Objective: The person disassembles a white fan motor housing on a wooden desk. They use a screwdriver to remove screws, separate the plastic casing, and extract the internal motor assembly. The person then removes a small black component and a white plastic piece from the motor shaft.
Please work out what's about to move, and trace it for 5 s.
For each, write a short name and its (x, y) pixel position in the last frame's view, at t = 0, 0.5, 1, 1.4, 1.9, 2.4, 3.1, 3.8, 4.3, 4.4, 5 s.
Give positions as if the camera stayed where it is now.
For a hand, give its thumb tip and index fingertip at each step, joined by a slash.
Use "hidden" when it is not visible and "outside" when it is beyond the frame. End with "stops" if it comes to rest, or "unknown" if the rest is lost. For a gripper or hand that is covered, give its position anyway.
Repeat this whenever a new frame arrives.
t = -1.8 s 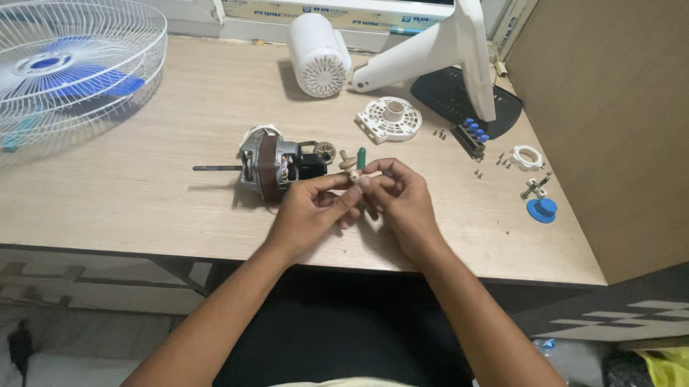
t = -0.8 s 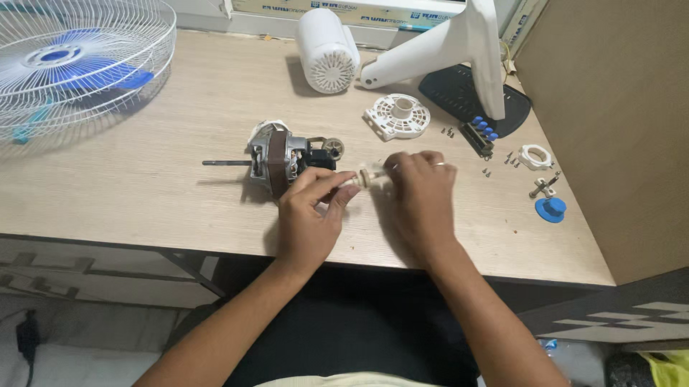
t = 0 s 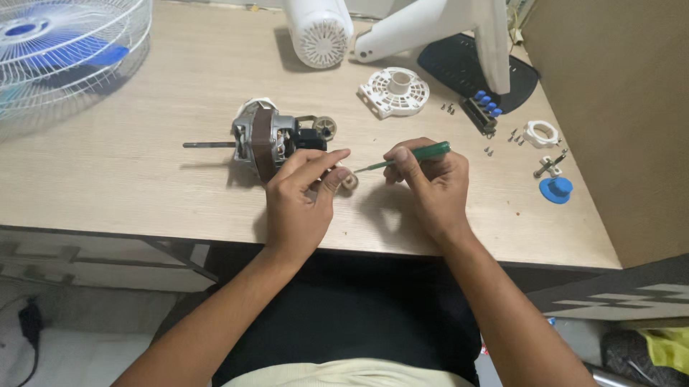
green-handled screwdriver: (404, 158) (408, 158) (399, 163) (395, 164) (397, 164) (396, 164) (391, 169) (399, 163) stops
left hand: (348, 170)/(350, 149) (356, 176)/(357, 155) (361, 178)/(364, 161) (362, 179)/(366, 166) (365, 180)/(366, 169) (361, 174)/(366, 166) (361, 174)/(355, 166) stops
right hand: (397, 152)/(389, 160) (396, 144)/(393, 166) (385, 150)/(386, 166) (381, 155)/(381, 170) (382, 153)/(385, 173) (381, 154)/(384, 173) (375, 162)/(378, 177) (383, 153)/(385, 167) (381, 156)/(384, 175) (381, 155)/(385, 177) (384, 151)/(385, 171)

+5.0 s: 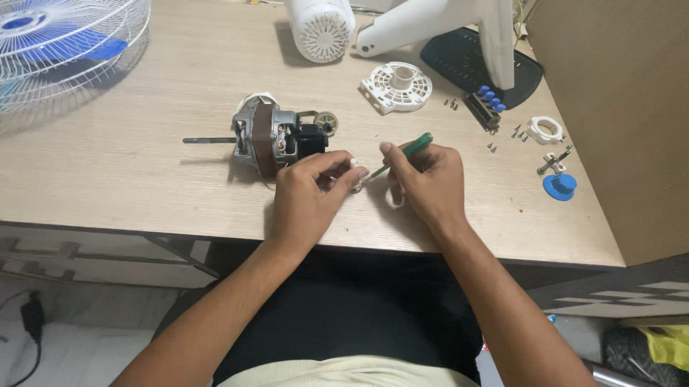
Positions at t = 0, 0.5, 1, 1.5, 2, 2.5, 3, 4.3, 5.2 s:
left hand: (364, 173)/(356, 160) (362, 173)/(358, 160) (364, 174)/(362, 159) (362, 175)/(363, 161) (361, 175)/(365, 162) (361, 175)/(365, 161) (359, 175)/(362, 162) (354, 181)/(356, 175) (353, 183)/(353, 178)
right hand: (384, 147)/(386, 167) (385, 147)/(386, 164) (379, 153)/(379, 168) (387, 146)/(387, 161) (383, 150)/(382, 162) (384, 151)/(384, 165) (387, 149)/(386, 161) (383, 148)/(402, 142) (390, 146)/(402, 154)

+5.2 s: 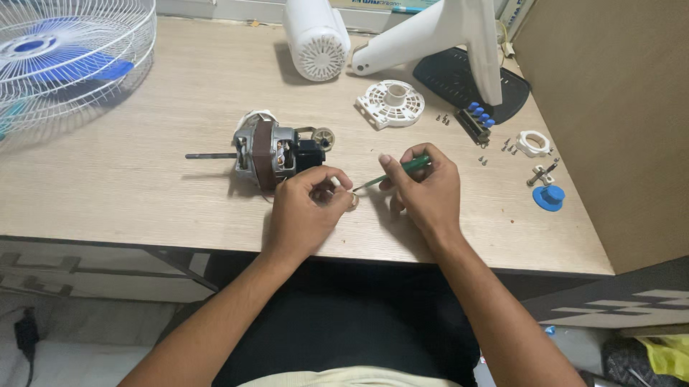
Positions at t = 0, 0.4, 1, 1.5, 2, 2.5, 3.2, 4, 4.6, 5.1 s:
green-handled screwdriver: (393, 173) (395, 174) (404, 154) (377, 164) (375, 167) (379, 162) (378, 163) (393, 157) (418, 152) (402, 151)
cream plastic gear with shaft: (350, 200) (350, 200) (354, 198) (353, 198) (356, 190) (356, 188) (356, 186) (359, 170) (392, 161) (387, 163)
left hand: (350, 195)/(349, 190) (346, 194)/(348, 189) (345, 186)/(345, 182) (346, 184)/(336, 171) (346, 178)/(340, 175) (342, 172)/(334, 172) (346, 181)/(350, 177) (337, 174)/(330, 172) (249, 133)/(235, 116) (225, 131)/(229, 129)
right hand: (384, 159)/(396, 167) (386, 160)/(398, 168) (403, 150)/(407, 159) (350, 212)/(369, 176) (354, 203)/(369, 181) (357, 200)/(370, 173) (352, 200)/(371, 176) (375, 176)/(382, 166) (398, 165)/(409, 165) (383, 165)/(391, 157)

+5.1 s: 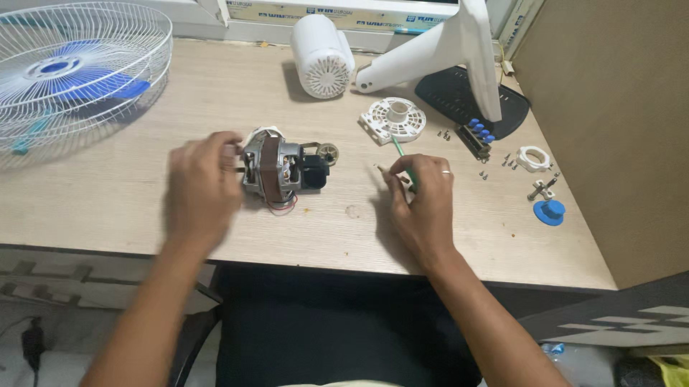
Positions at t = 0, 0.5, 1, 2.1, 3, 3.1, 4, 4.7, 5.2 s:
green-handled screwdriver: (406, 163) (398, 162) (396, 164) (395, 164) (377, 169) (369, 174) (357, 186) (354, 187) (351, 198)
left hand: (238, 145)/(241, 143) (217, 184)/(220, 164) (194, 184)/(222, 165) (214, 178)/(219, 165) (227, 186)/(223, 175) (231, 189)/(223, 174) (226, 170)/(227, 163) (303, 199)/(265, 139) (271, 199)/(274, 151)
right hand: (387, 177)/(395, 169) (387, 183)/(389, 176) (386, 183)/(389, 177) (388, 185)/(387, 181) (355, 202)/(364, 186) (348, 207)/(360, 186) (335, 232)/(353, 211) (337, 267)/(343, 194) (342, 229)/(344, 212)

